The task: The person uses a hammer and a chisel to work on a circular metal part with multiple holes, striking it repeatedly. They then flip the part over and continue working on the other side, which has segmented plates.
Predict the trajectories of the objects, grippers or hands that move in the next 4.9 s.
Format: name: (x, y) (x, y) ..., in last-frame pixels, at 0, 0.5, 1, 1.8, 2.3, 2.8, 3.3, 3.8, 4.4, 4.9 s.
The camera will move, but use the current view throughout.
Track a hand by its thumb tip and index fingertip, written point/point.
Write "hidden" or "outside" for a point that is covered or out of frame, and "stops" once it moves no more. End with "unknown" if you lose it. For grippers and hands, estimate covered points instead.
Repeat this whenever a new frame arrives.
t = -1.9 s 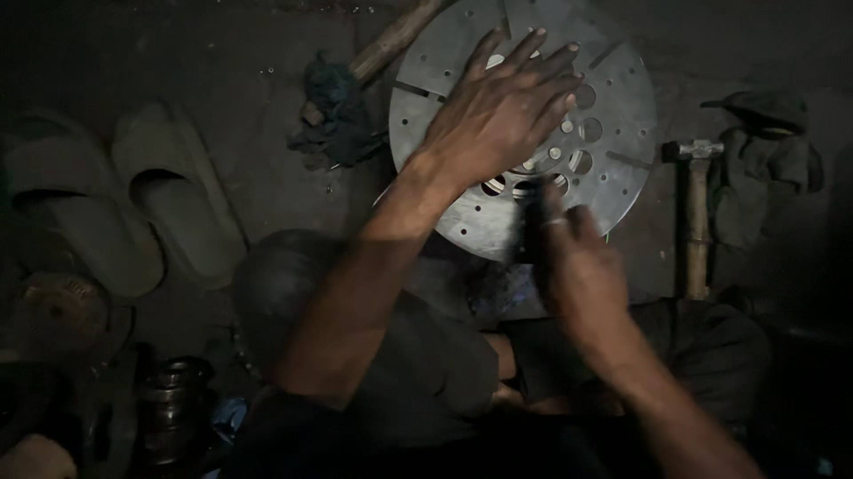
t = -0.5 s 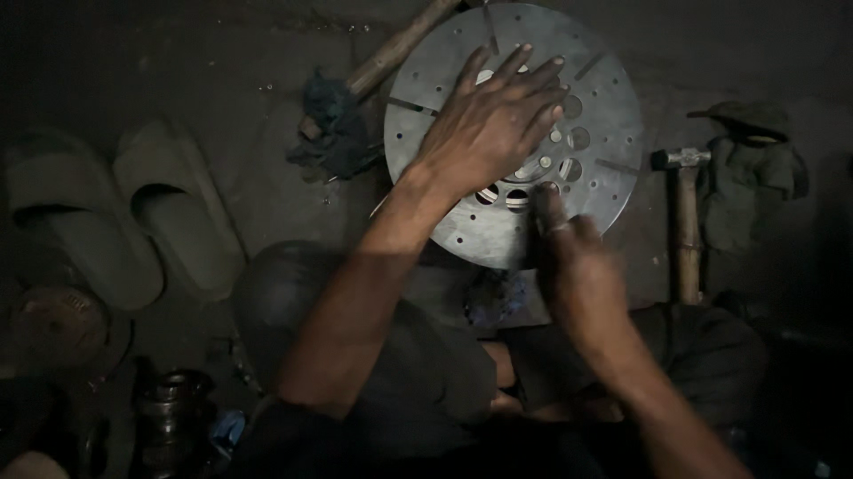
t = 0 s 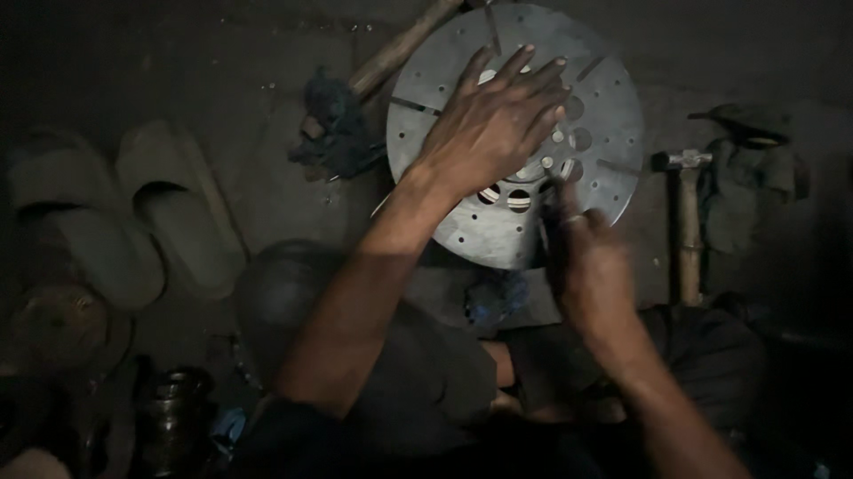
green-handled scraper blade: (552, 224) (550, 216) (546, 230) (527, 228) (571, 204) (570, 215) (575, 222) (571, 210) (539, 225) (553, 225)
left hand: (559, 113)/(560, 88) (559, 113)/(562, 92) (560, 117)/(561, 97) (564, 114)/(561, 94) (573, 148)/(565, 106) (568, 130)/(562, 95) (566, 133)/(573, 107) (553, 155)/(571, 129) (551, 150)/(563, 126) (551, 151)/(565, 125)
right hand: (554, 244)/(557, 182) (556, 260)/(552, 200) (552, 235)/(555, 186) (556, 247)/(554, 180) (580, 231)/(570, 175) (609, 234)/(576, 173) (623, 239)/(586, 186) (597, 256)/(569, 185) (580, 265)/(558, 192) (574, 251)/(557, 181)

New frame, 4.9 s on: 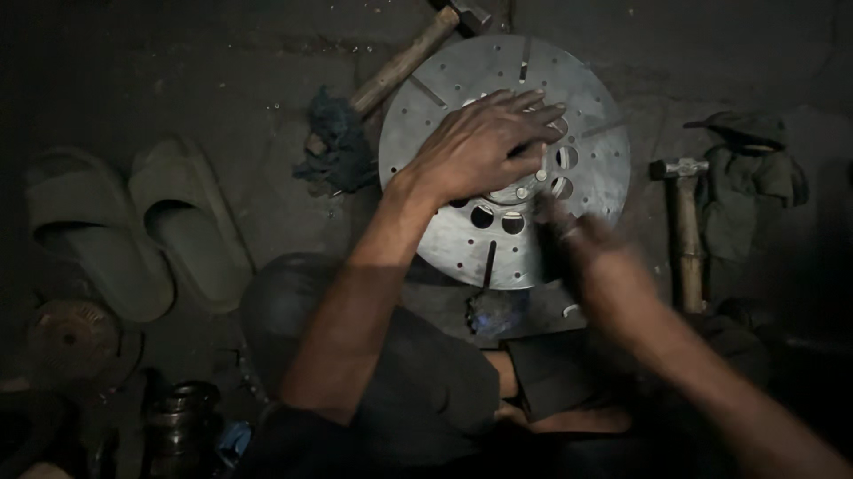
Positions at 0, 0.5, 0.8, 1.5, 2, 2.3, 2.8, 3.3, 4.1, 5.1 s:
round steel disc with holes and slots: (504, 161) (505, 158) (507, 158) (505, 163) (504, 164) (507, 158) (507, 162) (505, 163) (504, 158) (519, 246)
green-handled scraper blade: (549, 233) (553, 218) (536, 227) (536, 233) (552, 223) (548, 225) (537, 243) (560, 233) (535, 236) (580, 328)
left hand: (543, 160)/(557, 134) (542, 155)/(557, 135) (542, 153)/(556, 137) (542, 155)/(558, 138) (541, 156)/(557, 136) (539, 155)/(556, 137) (538, 160)/(553, 140) (530, 187)/(525, 123) (502, 180)/(540, 134) (464, 183)/(465, 164)
right hand: (573, 258)/(551, 189) (578, 266)/(552, 198) (570, 264)/(546, 192) (576, 270)/(547, 197) (575, 268)/(552, 195) (575, 264)/(551, 209) (571, 265)/(547, 203) (573, 265)/(563, 209) (564, 263)/(540, 198) (585, 211)/(595, 175)

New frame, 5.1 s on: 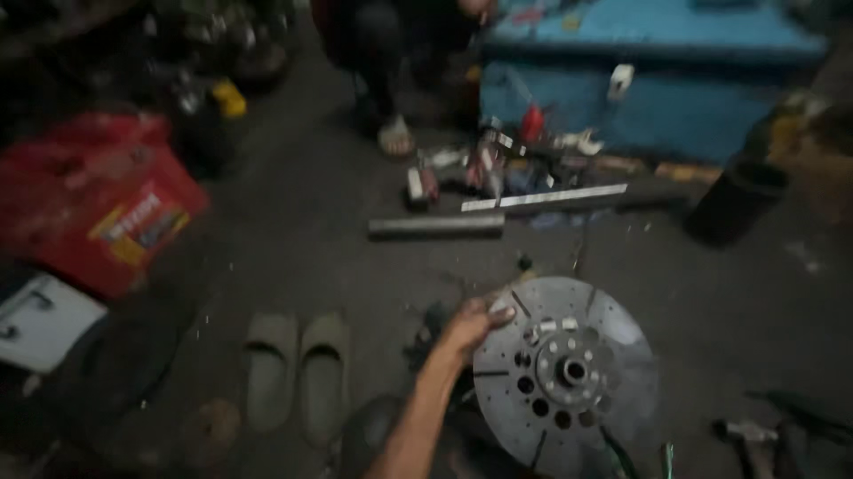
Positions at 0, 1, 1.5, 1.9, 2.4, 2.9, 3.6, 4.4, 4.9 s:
round steel disc with holes and slots: (566, 375) (511, 287) (462, 319) (346, 341) (144, 462) (227, 432) (245, 409) stops
clutch disc with segmented plates: hidden hidden (267, 478) (267, 478) (267, 478) (267, 478) (344, 434) (339, 442) (265, 357)
green-handled scraper blade: (618, 455) (599, 387) (601, 419) hidden hidden hidden hidden hidden (629, 458)
left hand: (518, 306)/(521, 295) (497, 342)/(513, 330) (517, 375)/(530, 357) (256, 413)/(236, 398) outside outside (372, 416)/(358, 391) (376, 462)/(371, 434) (206, 345)/(210, 351)
right hand: (619, 344)/(625, 313) (605, 404)/(596, 409) (508, 467)/(496, 445) (500, 471)/(489, 448) (491, 466)/(480, 443) (483, 463)/(473, 439) (472, 458)/(463, 434) (473, 458)/(464, 434) (616, 449)/(613, 420)

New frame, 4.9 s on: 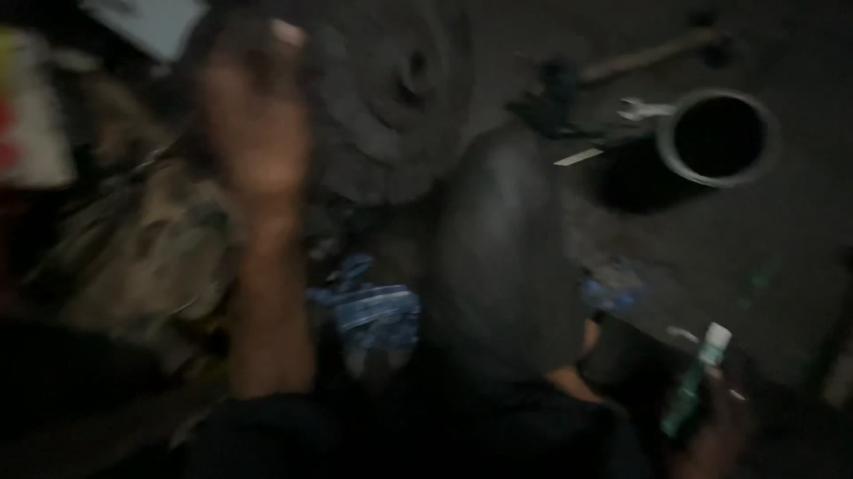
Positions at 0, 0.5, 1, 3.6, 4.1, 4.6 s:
clutch disc with segmented plates: (373, 80) (751, 88) (764, 124) hidden (744, 131) hidden
green-handled scraper blade: (697, 378) (701, 388) (746, 273) (696, 291) (745, 265) (737, 272)
left hand: (310, 74)/(313, 87) (631, 21)/(641, 35) (673, 56)/(657, 69) unknown
right hand: (687, 365)/(701, 339) (711, 385)/(720, 365) (739, 292)/(770, 260) (706, 339)/(703, 267) (743, 318)/(753, 250) (743, 315)/(766, 250)

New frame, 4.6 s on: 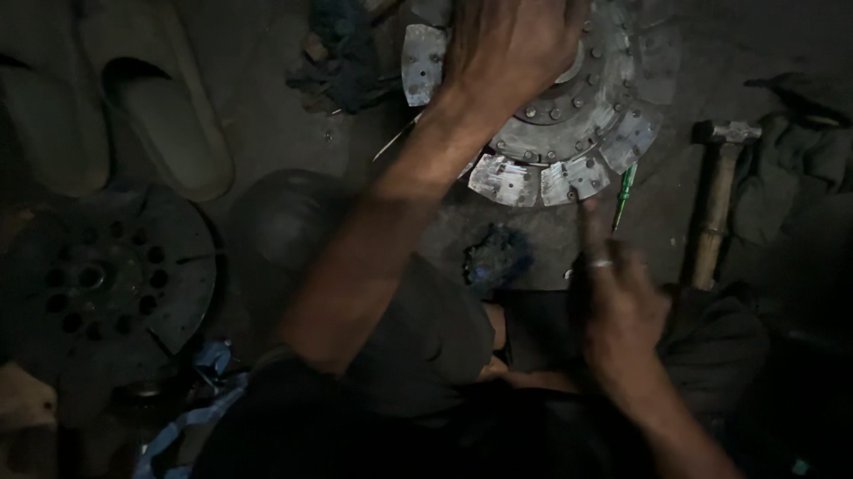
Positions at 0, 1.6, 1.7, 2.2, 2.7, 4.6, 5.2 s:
green-handled scraper blade: (581, 233) (569, 225) (568, 227) (563, 236) (593, 179) (569, 191) (560, 189)
right hand: (600, 272)/(600, 208) (587, 266)/(578, 213) (585, 266)/(579, 214) (570, 281)/(572, 229) (598, 223)/(593, 166) (580, 233)/(578, 169) (582, 223)/(577, 165)

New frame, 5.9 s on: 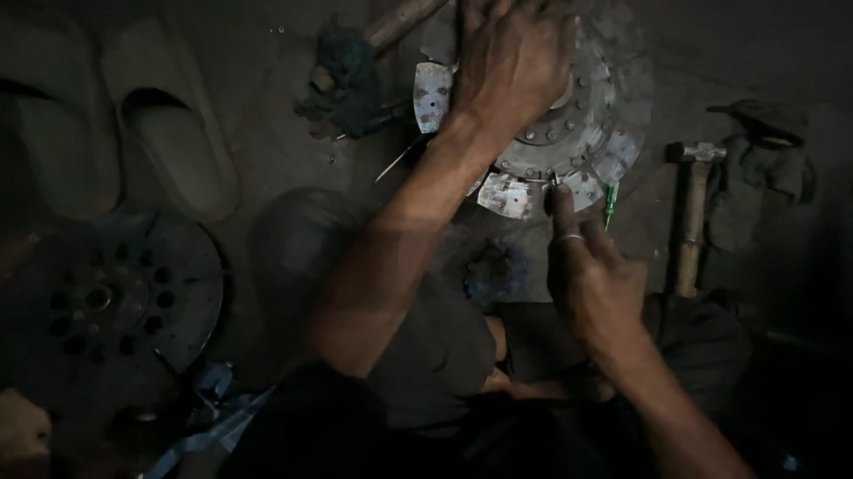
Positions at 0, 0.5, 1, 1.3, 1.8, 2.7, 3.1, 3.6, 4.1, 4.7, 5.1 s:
green-handled scraper blade: (553, 202) (563, 203) (576, 191) (555, 205) (566, 197) (571, 197) (552, 198) (569, 187) (560, 201) (559, 201) (572, 198)
right hand: (582, 233)/(565, 179) (580, 235)/(565, 185) (582, 232)/(580, 177) (573, 242)/(567, 189) (584, 234)/(571, 186) (582, 230)/(575, 178) (571, 228)/(564, 179) (581, 225)/(574, 171) (581, 226)/(569, 177) (585, 227)/(567, 176) (592, 222)/(585, 198)

